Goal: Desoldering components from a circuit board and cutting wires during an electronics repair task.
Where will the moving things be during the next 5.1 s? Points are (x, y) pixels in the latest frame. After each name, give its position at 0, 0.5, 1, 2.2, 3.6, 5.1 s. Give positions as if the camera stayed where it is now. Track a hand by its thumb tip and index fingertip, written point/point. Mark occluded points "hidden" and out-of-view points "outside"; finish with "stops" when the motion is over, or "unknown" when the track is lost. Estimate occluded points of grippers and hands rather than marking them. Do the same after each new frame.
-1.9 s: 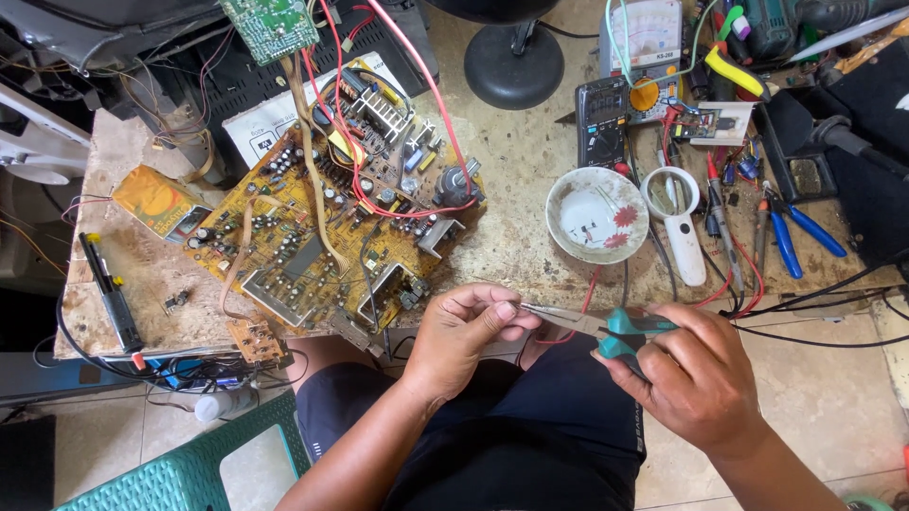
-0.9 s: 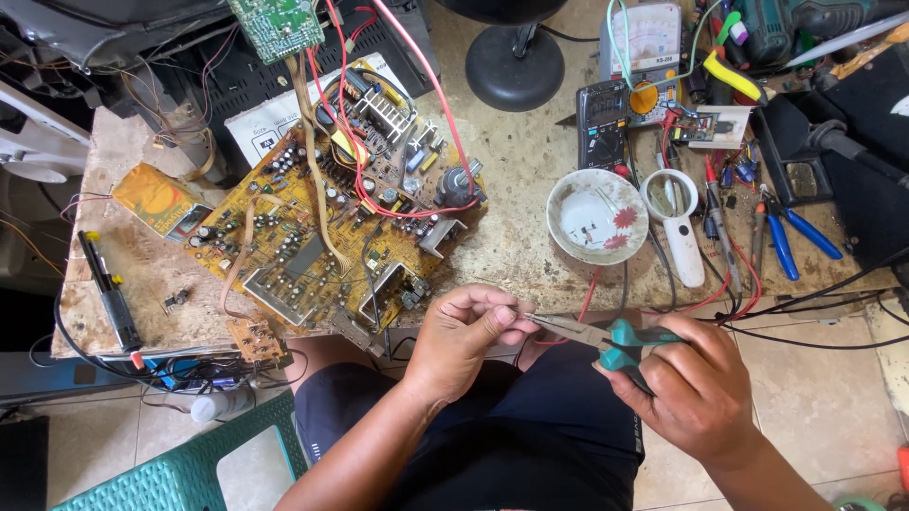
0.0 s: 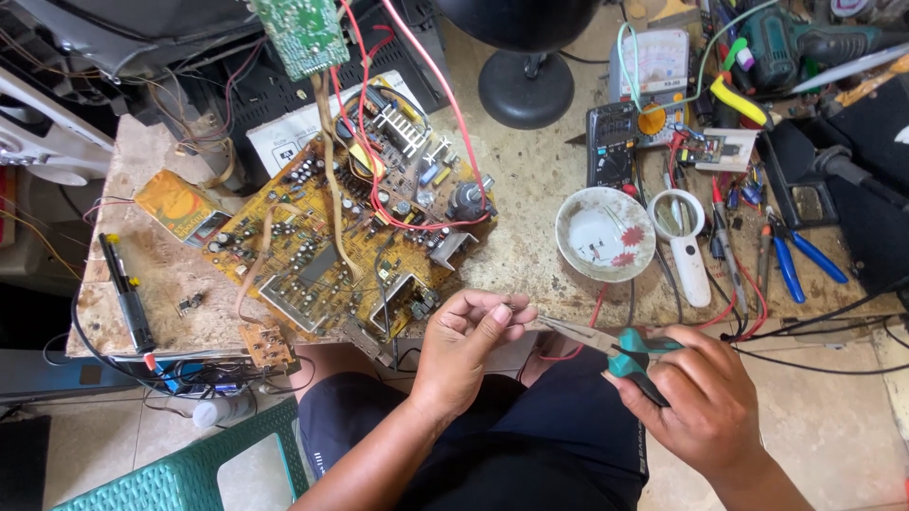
green-handled needle-nose pliers: (625, 351) (635, 358) (607, 366) (617, 353) (612, 388) (447, 175)
tiny electronic component with leads: (530, 318) (527, 335) (529, 331) (522, 337) (521, 386) hidden
left hand: (506, 312)/(504, 309) (518, 336)/(516, 327) (519, 335)/(510, 328) (509, 340)/(493, 326) (505, 384)/(487, 362) (354, 132)/(328, 95)
right hand: (610, 376)/(655, 387) (636, 388)/(670, 397) (614, 388)/(644, 398) (629, 378)/(680, 383) (627, 401)/(687, 405) (456, 187)/(461, 179)

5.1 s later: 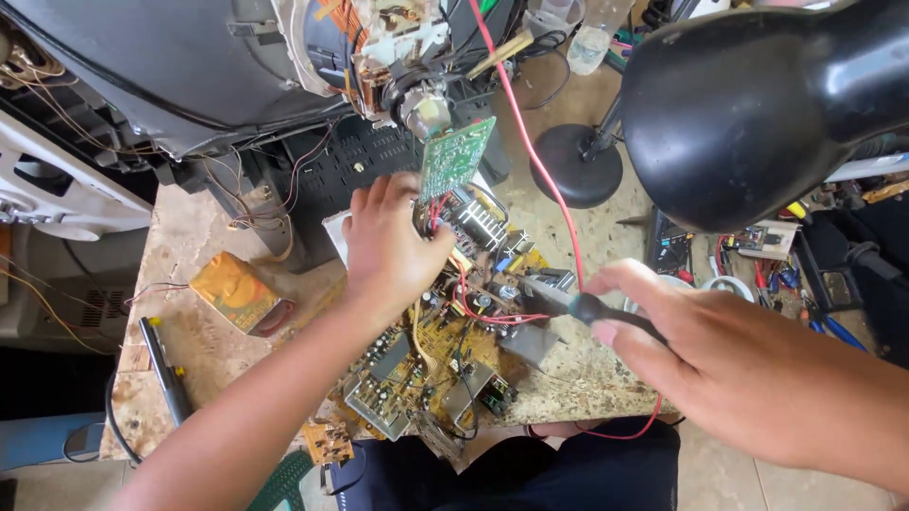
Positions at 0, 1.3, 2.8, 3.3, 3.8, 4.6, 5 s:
green-handled needle-nose pliers: (582, 307) (496, 276) (501, 302) (500, 302) (501, 304) (499, 305) (491, 290)
large yellow circuit board: (433, 315) (415, 325) (433, 328) (434, 326) (432, 327) stops
left hand: (441, 227)/(414, 188) (420, 241)/(399, 200) (418, 279)/(391, 207) (419, 272)/(393, 208) (418, 273)/(392, 208) (418, 269)/(394, 208) (418, 266)/(395, 208)
right hand: (606, 330)/(588, 305) (491, 296)/(492, 270) (504, 343)/(511, 300) (506, 341)/(512, 299) (511, 338)/(513, 301) (511, 338)/(514, 302) (494, 323)/(526, 316)

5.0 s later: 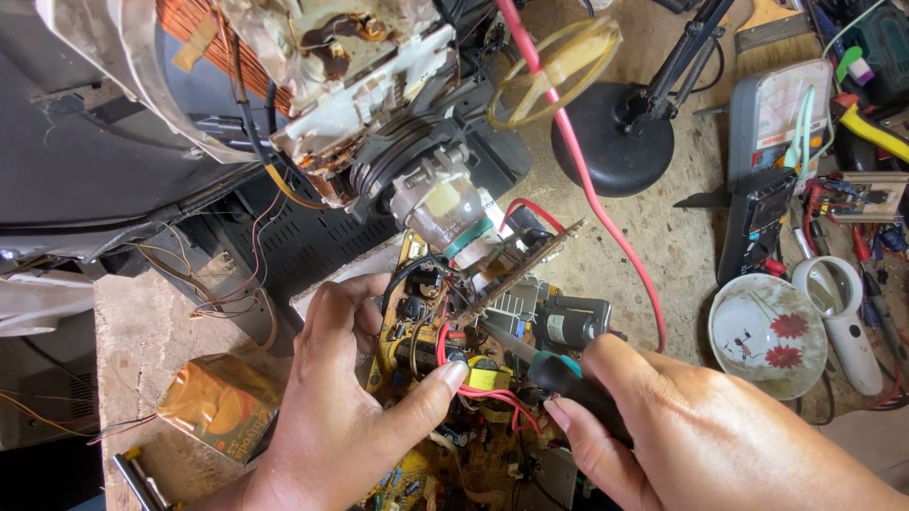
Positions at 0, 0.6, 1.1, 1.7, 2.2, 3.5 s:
green-handled needle-nose pliers: (548, 369) (542, 381) (645, 418) (834, 400) (908, 377) (901, 301)
large yellow circuit board: (466, 406) (464, 406) (453, 421) (520, 457) (505, 437) (485, 441)
left hand: (450, 375)/(402, 296) (448, 371)/(402, 291) (449, 355)/(391, 260) (499, 405)/(473, 385) (509, 409)/(481, 350) (516, 402)/(477, 343)
right hand: (564, 422)/(604, 403) (552, 428)/(599, 414) (706, 467)/(686, 435) (896, 426)/(829, 406) outside/(893, 388) (898, 318)/outside

